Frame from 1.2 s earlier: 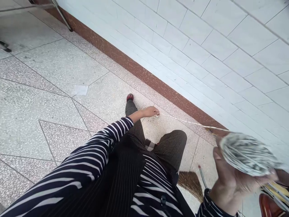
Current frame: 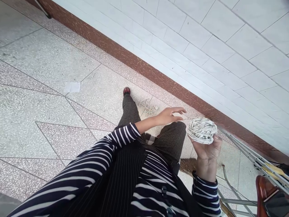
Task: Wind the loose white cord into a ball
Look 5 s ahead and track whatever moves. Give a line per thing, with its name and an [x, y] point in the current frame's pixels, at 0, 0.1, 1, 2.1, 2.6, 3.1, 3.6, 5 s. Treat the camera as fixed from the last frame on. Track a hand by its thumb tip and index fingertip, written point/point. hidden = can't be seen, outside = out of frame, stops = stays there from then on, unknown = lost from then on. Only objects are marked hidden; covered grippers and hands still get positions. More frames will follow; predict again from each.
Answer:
ball of white cord: [202, 131] [200, 131] [191, 133] [197, 135] [195, 133] [194, 130] [193, 128] hidden
left hand: [183, 119]/[186, 114] [188, 123]/[190, 121] [163, 116]/[166, 113] [160, 113]/[162, 116] [155, 110]/[156, 113] [153, 112]/[157, 110] [178, 118]/[179, 116] [161, 130]/[158, 135]
right hand: [213, 133]/[210, 121] [212, 134]/[208, 121] [194, 143]/[195, 124] [203, 141]/[197, 122] unknown

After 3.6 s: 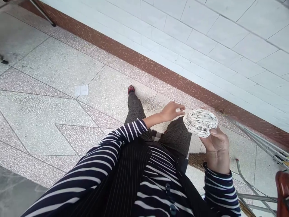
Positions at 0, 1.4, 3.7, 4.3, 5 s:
ball of white cord: [200, 122] hidden hidden [227, 151] [220, 147]
left hand: [184, 113]/[185, 111] [167, 126]/[164, 131] [173, 104]/[173, 107] [190, 100]/[185, 102] [186, 94]/[188, 97]

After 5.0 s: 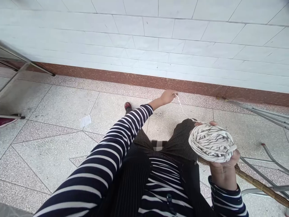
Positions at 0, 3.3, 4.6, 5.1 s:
ball of white cord: [212, 143] hidden [259, 100] [226, 100]
left hand: [174, 95]/[178, 97] [170, 118]/[171, 118] [165, 123]/[166, 127] [175, 118]/[177, 114]

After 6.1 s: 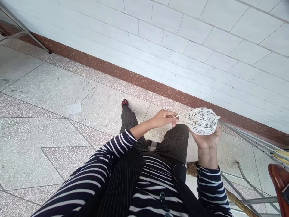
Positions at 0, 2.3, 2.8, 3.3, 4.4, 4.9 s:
ball of white cord: [202, 121] hidden [210, 138] [210, 138] [180, 119] [184, 113]
left hand: [181, 121]/[179, 123] [165, 89]/[166, 92] [164, 90]/[163, 94] [168, 84]/[166, 89] [172, 124]/[176, 118] [161, 127]/[162, 131]

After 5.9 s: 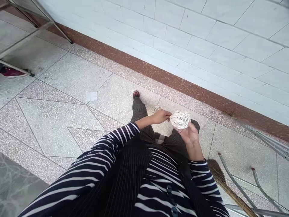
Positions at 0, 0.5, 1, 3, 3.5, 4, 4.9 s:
ball of white cord: [180, 120] [204, 105] [218, 104] [167, 120] stops
black smartphone: hidden hidden hidden hidden outside [273, 159] [285, 167]
left hand: [171, 117]/[170, 121] [169, 111]/[169, 113] [169, 123]/[169, 122] [166, 118]/[165, 119] stops
right hand: [187, 120]/[184, 116] [216, 110]/[215, 95] [232, 111]/[240, 84] unknown

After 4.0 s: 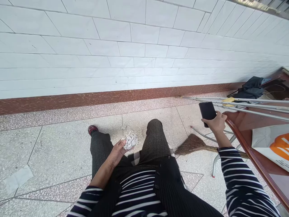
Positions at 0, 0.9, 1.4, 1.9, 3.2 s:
ball of white cord: [130, 140] [130, 140] [130, 137] [134, 130] [143, 145]
black smartphone: [208, 113] [215, 113] hidden hidden hidden
left hand: [126, 139]/[129, 139] [126, 139]/[129, 138] [126, 135]/[129, 135] [133, 131]/[133, 124] [140, 147]/[140, 150]
right hand: [202, 120]/[215, 112] [208, 119]/[224, 114] unknown

